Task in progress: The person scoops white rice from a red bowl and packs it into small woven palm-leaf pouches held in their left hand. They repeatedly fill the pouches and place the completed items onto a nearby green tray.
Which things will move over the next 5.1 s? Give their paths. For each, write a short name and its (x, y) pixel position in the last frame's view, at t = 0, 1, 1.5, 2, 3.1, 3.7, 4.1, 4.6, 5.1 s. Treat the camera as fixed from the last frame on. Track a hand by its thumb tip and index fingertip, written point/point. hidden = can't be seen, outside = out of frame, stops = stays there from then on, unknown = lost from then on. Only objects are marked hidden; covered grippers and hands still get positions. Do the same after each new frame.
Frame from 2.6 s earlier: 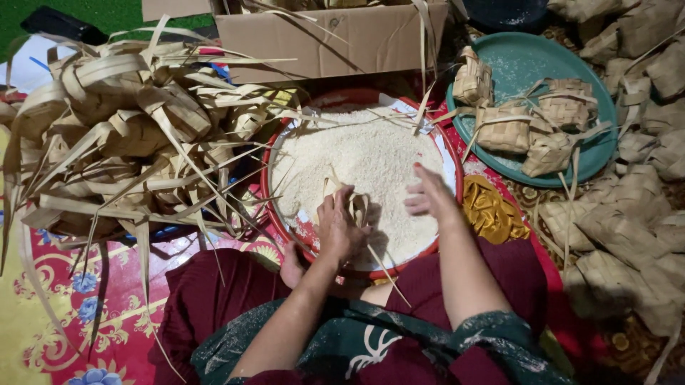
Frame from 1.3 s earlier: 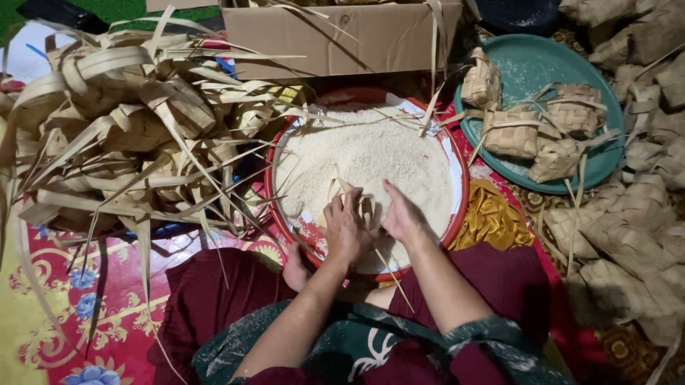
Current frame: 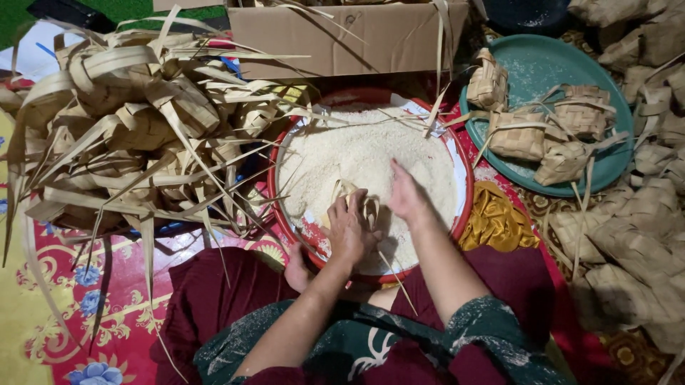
right hand: (403, 163)/(395, 171) (408, 173)/(408, 180) (404, 160)/(388, 158) (407, 145)/(396, 158) (413, 134)/(400, 148) (384, 183)/(389, 186) (405, 149)/(392, 150) (411, 128)/(398, 138) (390, 153)/(385, 157)

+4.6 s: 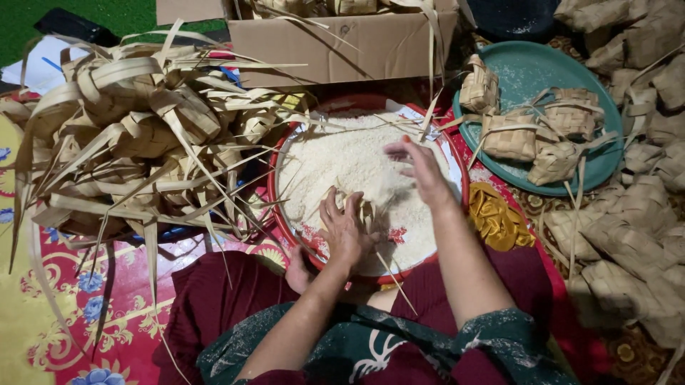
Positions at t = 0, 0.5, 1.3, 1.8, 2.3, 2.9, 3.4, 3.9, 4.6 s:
right hand: (402, 136)/(390, 146) (384, 160)/(379, 165) (396, 143)/(383, 158) (381, 174)/(382, 177) (409, 130)/(395, 148) (390, 182)/(395, 187) (395, 151)/(383, 158) (396, 147)/(385, 160) (378, 155)/(369, 164)

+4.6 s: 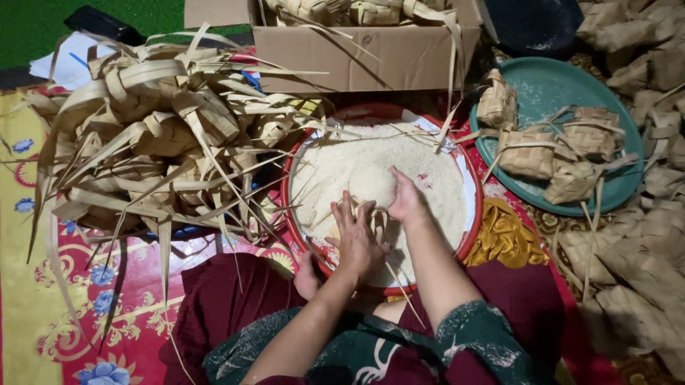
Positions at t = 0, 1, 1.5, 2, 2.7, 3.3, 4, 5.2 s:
right hand: (392, 164)/(382, 172) (412, 180)/(417, 196) (408, 166)/(395, 168) (417, 146)/(405, 162) (400, 267)/(389, 260) (424, 181)/(416, 190) (419, 152)/(409, 165) (422, 149)/(407, 164)

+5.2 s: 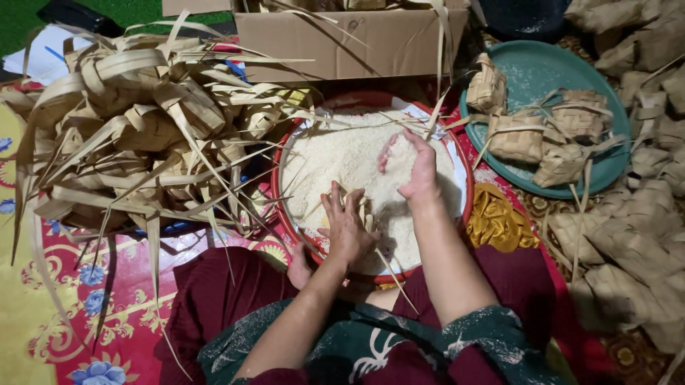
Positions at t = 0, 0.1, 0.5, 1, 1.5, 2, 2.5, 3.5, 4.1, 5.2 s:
right hand: (407, 130)/(393, 146) (409, 123)/(396, 140) (395, 145)/(385, 153) (385, 179)/(394, 180) (425, 130)/(408, 145) (423, 135)/(397, 146) (386, 159)/(375, 165) (422, 151)/(415, 168) (401, 155)/(384, 160) (403, 204)/(395, 219)

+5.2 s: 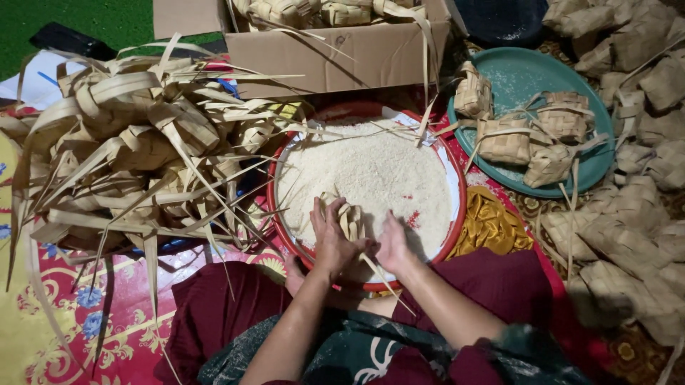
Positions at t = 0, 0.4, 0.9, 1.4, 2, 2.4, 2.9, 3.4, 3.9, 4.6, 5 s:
right hand: (388, 208)/(382, 223) (375, 190)/(373, 204) (395, 158)/(380, 166) (396, 148)/(379, 158) (367, 169)/(360, 170) (391, 138)/(373, 152) (383, 181)/(388, 187) (384, 171)/(374, 174) (390, 141)/(373, 151) (377, 171)/(377, 183) (388, 139)/(371, 156)

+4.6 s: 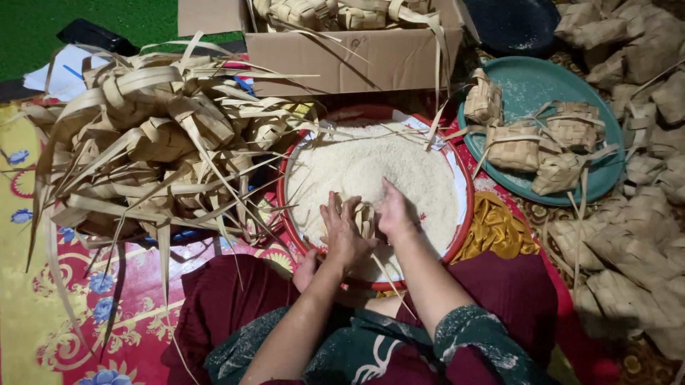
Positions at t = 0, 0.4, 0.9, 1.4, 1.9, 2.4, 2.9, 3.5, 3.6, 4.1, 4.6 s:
right hand: (390, 174)/(388, 187) (404, 142)/(386, 158) (397, 181)/(411, 189) (392, 160)/(376, 167) (386, 155)/(377, 162) (382, 237)/(375, 228) (374, 203)/(376, 198) (399, 154)/(393, 162) (382, 157)/(380, 165) (412, 141)/(396, 154) (397, 162)/(392, 162)

